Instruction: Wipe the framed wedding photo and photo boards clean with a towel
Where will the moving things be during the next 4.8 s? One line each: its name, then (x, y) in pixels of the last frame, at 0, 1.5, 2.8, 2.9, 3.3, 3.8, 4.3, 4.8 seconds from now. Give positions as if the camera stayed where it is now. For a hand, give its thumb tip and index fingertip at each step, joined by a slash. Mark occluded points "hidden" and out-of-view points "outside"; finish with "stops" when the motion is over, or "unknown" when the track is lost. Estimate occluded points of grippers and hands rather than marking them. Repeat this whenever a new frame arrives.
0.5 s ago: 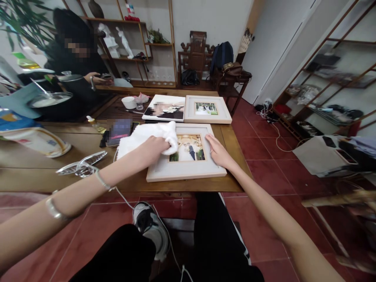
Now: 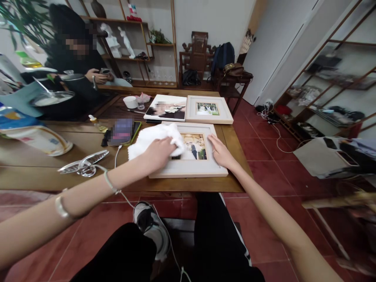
white towel: (156, 141) (147, 155) (165, 127) (166, 132) (172, 157) (174, 150) (178, 129) (186, 155)
left hand: (162, 152)/(171, 150) (161, 168)/(170, 170) (173, 138)/(177, 135) (174, 145)/(179, 143) (183, 173)/(190, 165) (183, 165)/(190, 163) (188, 143)/(194, 139) (198, 168)/(204, 164)
right hand: (213, 149)/(206, 135) (212, 148)/(205, 135) (213, 148)/(206, 136) (213, 148)/(206, 136) (213, 148)/(206, 136) (213, 149)/(206, 136) (213, 149)/(205, 137) (209, 142)/(204, 136)

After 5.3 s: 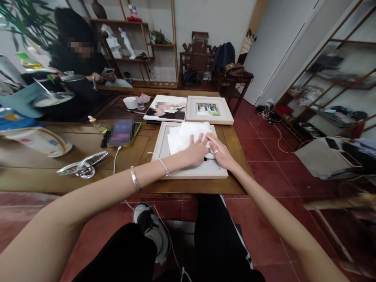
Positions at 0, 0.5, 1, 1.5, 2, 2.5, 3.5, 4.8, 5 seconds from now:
white towel: (190, 139) (184, 152) (198, 125) (166, 121) (152, 139) (160, 125) (165, 124) (168, 164) (169, 160)
left hand: (200, 152)/(209, 148) (191, 166)/(199, 167) (203, 135)/(209, 134) (174, 130)/(177, 133) (159, 149)/(164, 153) (164, 136)/(171, 133) (167, 136)/(175, 132) (176, 181)/(189, 177) (176, 177)/(189, 171)

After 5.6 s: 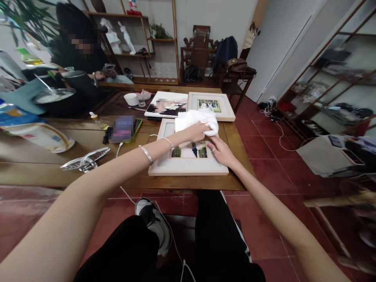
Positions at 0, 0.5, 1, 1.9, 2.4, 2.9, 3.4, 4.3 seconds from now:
white towel: (196, 122) (168, 119) (167, 159) (146, 150) (162, 127) (164, 144) (170, 152) (175, 149)
left hand: (200, 133)/(207, 135) (174, 129)/(176, 132) (182, 174)/(187, 172) (158, 163)/(164, 163) (171, 139)/(175, 136) (174, 153)/(180, 148) (176, 168)/(186, 162) (184, 165)/(193, 160)

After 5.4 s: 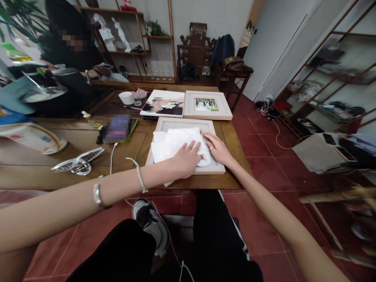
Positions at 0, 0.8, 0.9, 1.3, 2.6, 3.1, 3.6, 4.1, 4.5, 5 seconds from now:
white towel: (180, 148) (188, 140) (188, 145) (183, 131) (151, 157) (156, 120) (172, 161) (164, 152) (143, 134) (148, 130)
left hand: (191, 162)/(198, 157) (197, 157)/(206, 155) (196, 161)/(206, 159) (193, 143)/(200, 140) (155, 173)/(166, 173) (160, 131)/(168, 130) (189, 177)/(196, 169) (175, 167)/(181, 167) (151, 147)/(157, 149) (155, 141)/(160, 144)

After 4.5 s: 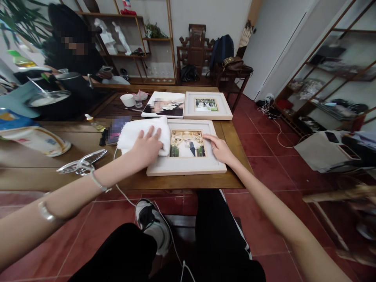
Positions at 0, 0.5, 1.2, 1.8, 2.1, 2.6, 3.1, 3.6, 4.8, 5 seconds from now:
white towel: (145, 136) (149, 131) (160, 123) (165, 150) (166, 124) (181, 122) (153, 129) (161, 144) (178, 138) (183, 156)
left hand: (152, 148)/(158, 150) (156, 142)/(161, 144) (164, 131)/(174, 128) (172, 164)/(184, 157) (175, 136)/(185, 130) (187, 133)/(192, 134) (163, 139)/(166, 141) (169, 157)/(178, 152) (187, 153)/(198, 150) (194, 173)/(206, 170)
right hand: (212, 145)/(201, 136) (213, 145)/(201, 136) (213, 144)/(201, 137) (213, 145)/(200, 136) (214, 145)/(201, 136) (213, 145)/(201, 136) (213, 144)/(201, 136) (213, 145)/(201, 136) (206, 140)/(200, 134) (206, 140)/(200, 135)

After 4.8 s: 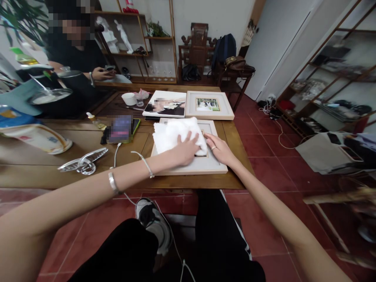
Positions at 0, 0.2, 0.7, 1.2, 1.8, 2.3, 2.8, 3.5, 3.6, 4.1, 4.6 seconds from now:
white towel: (179, 138) (185, 155) (181, 130) (182, 151) (181, 123) (173, 121) (154, 147) (162, 120) (163, 123) (166, 154) (164, 121)
left hand: (188, 152)/(199, 150) (195, 173)/(207, 170) (193, 144)/(203, 140) (190, 165)/(203, 167) (192, 132)/(198, 129) (179, 132)/(186, 132) (157, 159)/(169, 160) (167, 131)/(178, 128) (169, 133)/(178, 131) (172, 172)/(186, 166) (171, 133)/(179, 130)

